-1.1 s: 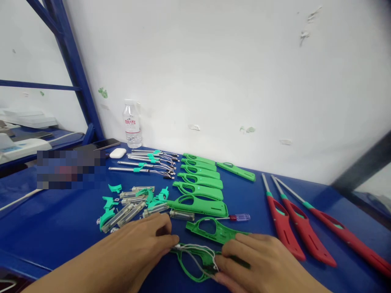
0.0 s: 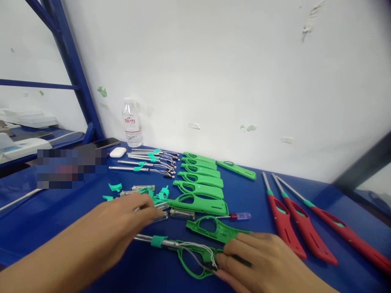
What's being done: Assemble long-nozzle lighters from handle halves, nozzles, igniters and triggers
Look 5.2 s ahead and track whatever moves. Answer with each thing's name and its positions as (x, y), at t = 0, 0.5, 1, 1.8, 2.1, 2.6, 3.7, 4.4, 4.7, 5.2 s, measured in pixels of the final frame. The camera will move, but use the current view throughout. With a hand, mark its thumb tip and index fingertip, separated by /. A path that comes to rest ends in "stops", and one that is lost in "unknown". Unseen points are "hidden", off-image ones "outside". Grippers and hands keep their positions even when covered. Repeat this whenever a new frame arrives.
metal nozzle with teal collar and wired igniter: (160, 242) (160, 242) (160, 242) (160, 241) (172, 242) (174, 241) (174, 241) (179, 242) (177, 241) (132, 233)
teal plastic trigger: hidden hidden hidden (173, 244) (188, 271) (193, 268) (199, 257) (202, 257) stops
left hand: (135, 217)/(162, 219) (118, 204)/(131, 207) (141, 191)/(153, 189) (152, 221)/(176, 239) (156, 261)/(195, 266) (152, 261)/(203, 246) (177, 246)/(195, 253) (178, 250)/(196, 258) (181, 245)/(200, 253) (190, 238)/(200, 248)
right hand: (218, 265)/(221, 271) (222, 265)/(220, 269) (223, 264)/(224, 269) (226, 250)/(224, 260) (222, 252)/(222, 260) (222, 249)/(221, 256) (221, 260)/(220, 262) (218, 265)/(217, 264) (221, 262)/(218, 262) (222, 258)/(219, 259)

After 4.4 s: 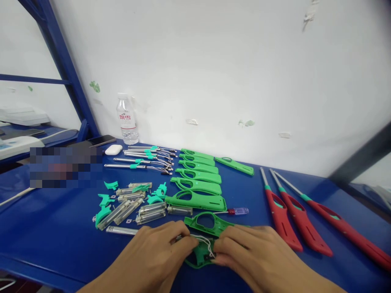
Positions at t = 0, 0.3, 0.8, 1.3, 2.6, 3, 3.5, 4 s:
metal nozzle with teal collar and wired igniter: (176, 238) (175, 238) (127, 231) stops
left hand: (175, 247)/(194, 254) (179, 242)/(198, 249) (187, 235)/(198, 244) (189, 238)/(200, 245) (174, 228)/(200, 238) (168, 231)/(198, 238) (173, 225)/(200, 237) (177, 224)/(200, 235)
right hand: (216, 261)/(215, 260) (219, 258)/(216, 257) (219, 254)/(216, 255) (218, 253)/(219, 258) (217, 254)/(215, 257) (218, 252)/(215, 254) stops

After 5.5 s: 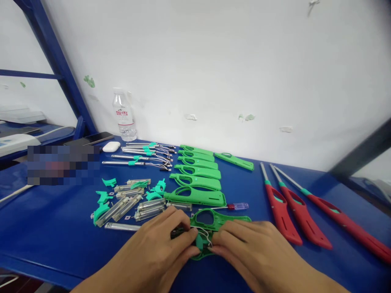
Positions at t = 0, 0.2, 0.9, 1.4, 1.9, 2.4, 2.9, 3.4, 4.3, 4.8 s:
metal nozzle with teal collar and wired igniter: (126, 227) (127, 227) (163, 228) (163, 228) (119, 227) (120, 226) (121, 226) (121, 226) (156, 232) (156, 232)
left hand: (196, 242)/(198, 248) (196, 240)/(195, 245) (172, 222)/(192, 231) (180, 221)/(189, 235) (179, 222)/(187, 238) (178, 223)/(191, 234) (176, 227)/(190, 237) (178, 227)/(191, 239) (156, 204)/(168, 213) (144, 196)/(148, 202)
right hand: (216, 245)/(218, 253) (216, 247)/(218, 256) (223, 231)/(219, 240) (212, 238)/(205, 233) (214, 242)/(202, 238) (222, 238)/(200, 235) (226, 241)/(198, 232) (220, 237)/(196, 232) (231, 208)/(226, 213) (229, 207)/(225, 211)

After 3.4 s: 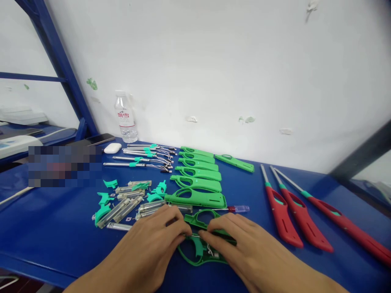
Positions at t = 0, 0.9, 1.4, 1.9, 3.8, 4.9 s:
metal nozzle with teal collar and wired igniter: (123, 227) (158, 234) stops
clear lighter gas tank: (151, 215) (151, 215) (151, 215) hidden (208, 233) (209, 238)
small metal valve lever: (129, 219) hidden hidden hidden hidden (196, 237)
left hand: (179, 229)/(191, 241) (157, 205)/(169, 215) (145, 197)/(149, 204) unknown
right hand: (221, 240)/(197, 234) (231, 210)/(226, 215) (230, 209)/(225, 213) (231, 212)/(219, 210) (228, 232)/(213, 225) (224, 239)/(208, 231)

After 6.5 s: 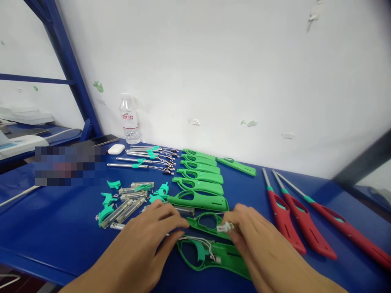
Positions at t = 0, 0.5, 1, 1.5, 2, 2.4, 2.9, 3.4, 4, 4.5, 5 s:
metal nozzle with teal collar and wired igniter: (120, 226) (128, 232) (170, 238) (129, 229) (129, 230) (129, 230) (134, 231) stops
green lighter handle half: (217, 256) (217, 259) (217, 263) (215, 264) (215, 266) (216, 267) (221, 268) stops
clear lighter gas tank: (227, 228) (222, 249) (225, 255) (229, 266) (232, 271) (233, 269) (227, 251) (217, 244) (217, 245) (216, 245) (219, 248)
small metal valve lever: (220, 229) (213, 256) (217, 261) (221, 272) (223, 277) (224, 275) (218, 258) (212, 246) stops
left hand: (177, 226)/(192, 233) (178, 236)/(193, 247) (179, 233)/(193, 249) (185, 233)/(192, 250) (181, 235)/(190, 255) (194, 239)/(194, 251) (195, 239)/(210, 241) (196, 237)/(209, 243) (194, 240)/(210, 245) (191, 243)/(206, 247) (191, 245)/(205, 250)
right hand: (235, 227)/(220, 228) (231, 240)/(217, 247) (233, 240)/(217, 250) (234, 242)/(216, 249) (228, 241)/(217, 247) (227, 242)/(218, 249) (224, 257)/(214, 234) (225, 244)/(217, 249) (225, 247)/(216, 250) (222, 248)/(214, 249) (220, 253)/(213, 251)

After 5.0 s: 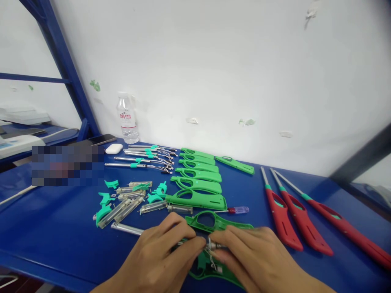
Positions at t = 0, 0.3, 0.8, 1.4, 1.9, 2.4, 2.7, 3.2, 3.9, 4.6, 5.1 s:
metal nozzle with teal collar and wired igniter: (133, 230) (134, 231) (131, 229) (131, 231) (131, 231) (131, 230) (132, 230) (130, 230) (122, 227) (173, 240) (135, 230)
clear lighter gas tank: (217, 246) (216, 246) (215, 242) (212, 243) (211, 244) (211, 245) (210, 245) (212, 243) (233, 259) (227, 253) (224, 252)
small metal valve lever: (210, 245) (209, 245) hidden hidden hidden hidden hidden hidden (213, 244) (219, 250) (218, 250)
left hand: (189, 244)/(203, 249) (189, 243)/(205, 248) (191, 233)/(205, 235) (193, 233)/(202, 246) (192, 234)/(202, 248) (191, 236)/(202, 249) (190, 237)/(201, 250) (193, 235)/(203, 244) (191, 239)/(192, 242) (180, 238)/(191, 253) (181, 238)/(195, 252)
right hand: (217, 251)/(211, 249) (215, 254)/(208, 249) (218, 255)/(209, 240) (217, 251)/(207, 236) (217, 251)/(204, 235) (217, 254)/(205, 239) (216, 253)/(204, 239) (215, 250)/(206, 240) (221, 247)/(229, 266) (224, 258)/(232, 267) (228, 262)/(220, 248)

